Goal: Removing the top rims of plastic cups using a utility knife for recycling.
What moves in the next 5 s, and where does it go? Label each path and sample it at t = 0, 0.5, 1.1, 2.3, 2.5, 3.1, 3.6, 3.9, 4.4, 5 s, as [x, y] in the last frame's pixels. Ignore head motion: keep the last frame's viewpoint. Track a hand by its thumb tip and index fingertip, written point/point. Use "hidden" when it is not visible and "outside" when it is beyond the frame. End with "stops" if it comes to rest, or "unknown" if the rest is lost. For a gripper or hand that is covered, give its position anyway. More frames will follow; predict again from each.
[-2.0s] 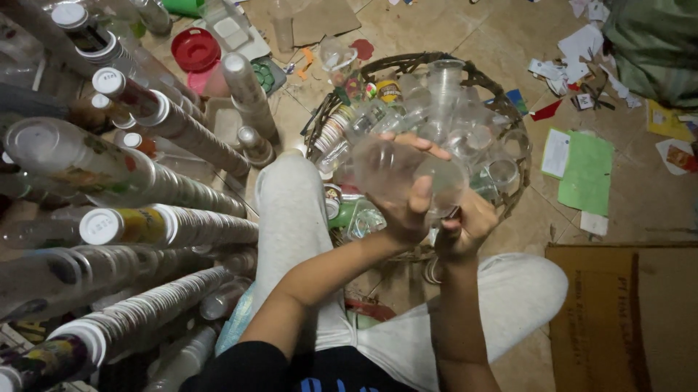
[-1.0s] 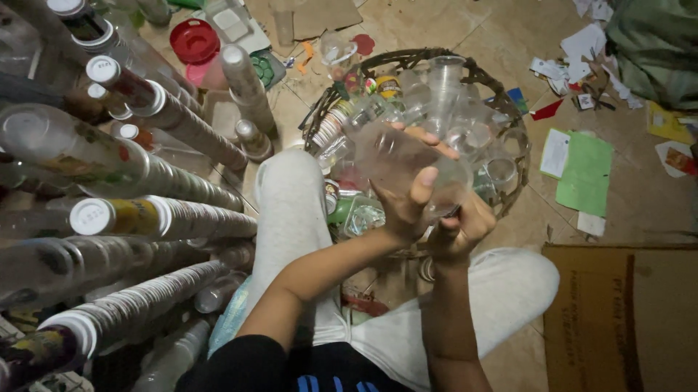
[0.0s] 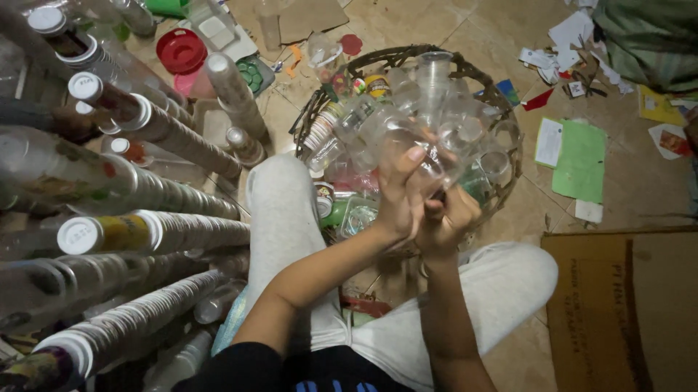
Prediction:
clear plastic cup: [411, 149] [397, 140] [423, 145] [435, 164] [433, 161] [430, 162] [409, 156] [397, 158] [415, 164] [434, 165]
red utility knife: [438, 196] [428, 183] [446, 197] [455, 214] [458, 213] [455, 209] [452, 210] [477, 213] [496, 210] [500, 218]
left hand: [414, 155]/[417, 128] [413, 145]/[420, 120] [438, 165]/[442, 131] [464, 191]/[459, 150] [466, 193]/[460, 161] [454, 187]/[445, 146] [441, 181]/[417, 124] [439, 185]/[390, 118] [458, 192]/[417, 132] [471, 193]/[438, 131]
right hand: [433, 202]/[430, 184] [424, 183]/[426, 175] [432, 193]/[439, 174] [467, 214]/[458, 175] [467, 206]/[455, 182] [463, 215]/[450, 186] [443, 218]/[439, 191] [457, 213]/[456, 183] [465, 199]/[466, 195] [471, 203]/[470, 193]

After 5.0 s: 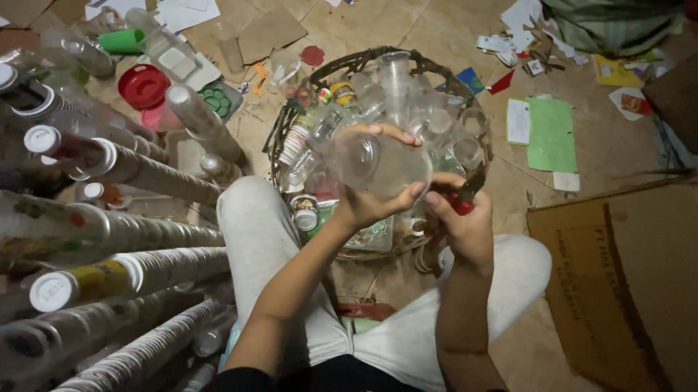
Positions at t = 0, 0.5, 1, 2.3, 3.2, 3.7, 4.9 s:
clear plastic cup: [382, 163] [391, 165] [392, 155] [386, 137] [339, 104] [367, 121] [386, 186]
red utility knife: [459, 204] [465, 205] [466, 206] [449, 202] [389, 199] [437, 195] [449, 233]
left hand: [423, 185]/[378, 130] [431, 188]/[392, 132] [426, 182]/[395, 122] [418, 164]/[378, 111] [336, 109]/[364, 91] [333, 117]/[388, 103] [418, 222]/[375, 148]
right hand: [430, 194]/[428, 184] [433, 194]/[435, 196] [433, 193]/[431, 187] [426, 175]/[433, 170] [375, 211]/[391, 210] [442, 169]/[429, 160] [428, 242]/[442, 213]

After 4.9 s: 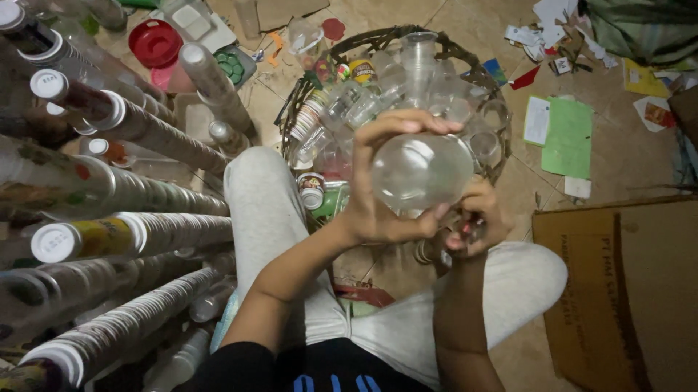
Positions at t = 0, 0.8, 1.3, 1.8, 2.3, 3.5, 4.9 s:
clear plastic cup: [420, 172] [372, 214] [375, 195] [383, 183] [368, 199] [364, 184] [380, 134]
red utility knife: [469, 226] [439, 231] [436, 231] [443, 220] [440, 218] [422, 230] [428, 202]
left hand: [447, 212]/[415, 130] [405, 229]/[329, 175] [405, 203]/[357, 150] [409, 187]/[369, 138] [406, 210]/[323, 171] [410, 187]/[318, 159] [394, 131]/[394, 110]
right hand: [448, 234]/[463, 206] [407, 249]/[422, 205] [402, 243]/[422, 204] [416, 229]/[435, 206] [424, 238]/[426, 198] [431, 219]/[421, 179] [404, 194]/[413, 183]

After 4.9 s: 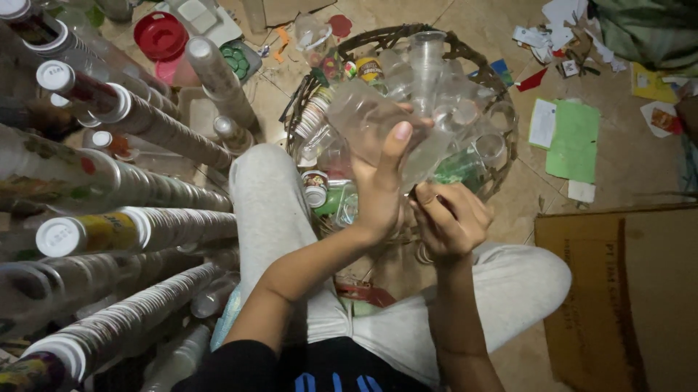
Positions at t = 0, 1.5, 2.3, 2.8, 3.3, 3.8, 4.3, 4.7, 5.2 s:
clear plastic cup: [387, 133] [400, 139] [426, 148] [438, 152] [439, 144] [436, 142] [431, 144] [432, 129] [431, 139]
red utility knife: [434, 203] [462, 205] [452, 209] [453, 212] [453, 205] [452, 200] [446, 203] [455, 187] [455, 194]
left hand: [402, 130]/[402, 109] [422, 139]/[413, 121] [427, 143]/[435, 137] [439, 147]/[462, 148] [438, 136]/[469, 145] [436, 136]/[463, 144] [432, 143]/[450, 145] [428, 120]/[453, 128] [427, 130]/[442, 135]
right hand: [409, 194]/[420, 183] [428, 199]/[434, 191] [420, 210]/[421, 204] [422, 204]/[424, 202] [422, 198]/[423, 191] [419, 191]/[423, 185] [415, 194]/[426, 186] [420, 181]/[431, 166] [422, 191]/[416, 179]

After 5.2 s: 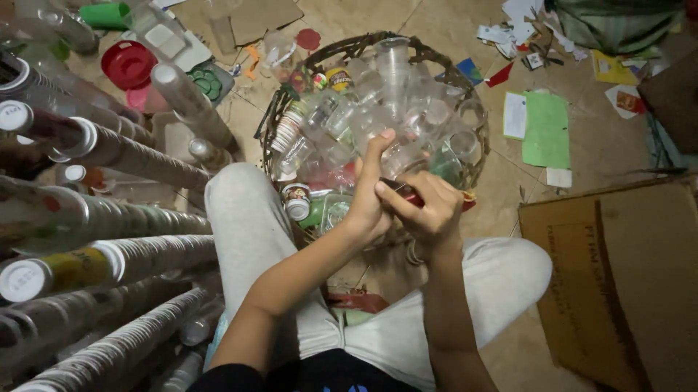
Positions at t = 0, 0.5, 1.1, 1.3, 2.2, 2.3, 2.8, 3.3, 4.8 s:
clear plastic cup: [390, 144] [394, 145] [401, 159] [392, 150] [349, 163] [356, 170] [365, 168] [359, 155] [392, 142]
red utility knife: [418, 196] [415, 198] [449, 196] [434, 199] [432, 208] [434, 207] [448, 201] [430, 200] [425, 199]
left hand: [385, 136]/[401, 138] [393, 142]/[409, 143] [405, 157]/[405, 142] [396, 148]/[406, 138] [380, 165]/[320, 123] [390, 171]/[322, 134] [406, 172]/[337, 137] [394, 154]/[330, 123] [408, 151]/[417, 128]
right hand: [387, 196]/[377, 184] [388, 201]/[386, 192] [424, 190]/[427, 185] [407, 196]/[408, 194] [396, 206]/[472, 142] [402, 198]/[474, 138] [411, 193]/[476, 136] [400, 183]/[448, 161] [395, 195]/[402, 190]

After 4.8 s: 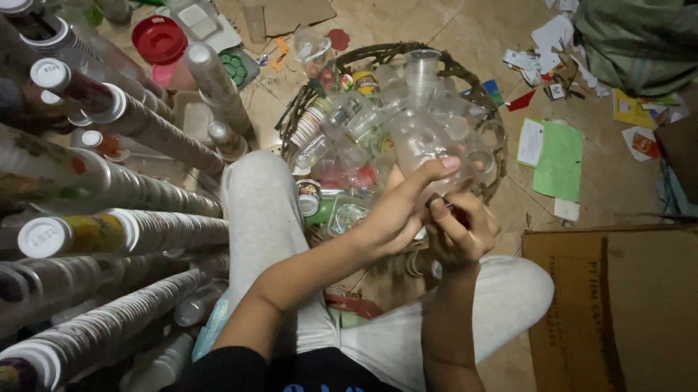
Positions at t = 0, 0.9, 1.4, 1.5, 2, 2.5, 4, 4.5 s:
clear plastic cup: [431, 152] [436, 156] [438, 159] [439, 159] [441, 157] [437, 153] [431, 153] [393, 163]
red utility knife: [456, 212] [463, 212] [463, 213] [464, 218] [466, 209] [467, 205] [465, 196] [445, 223]
left hand: [448, 164]/[456, 143] [454, 171]/[460, 151] [458, 179]/[463, 162] [464, 181]/[466, 158] [456, 174]/[467, 162] [455, 173]/[460, 163] [449, 172]/[446, 158] [419, 174]/[402, 126]
right hand: [425, 205]/[435, 201] [437, 203]/[447, 203] [442, 208]/[454, 204] [448, 213]/[461, 208] [438, 207]/[451, 199] [445, 203]/[456, 198] [449, 195]/[459, 196] [420, 217]/[429, 215]

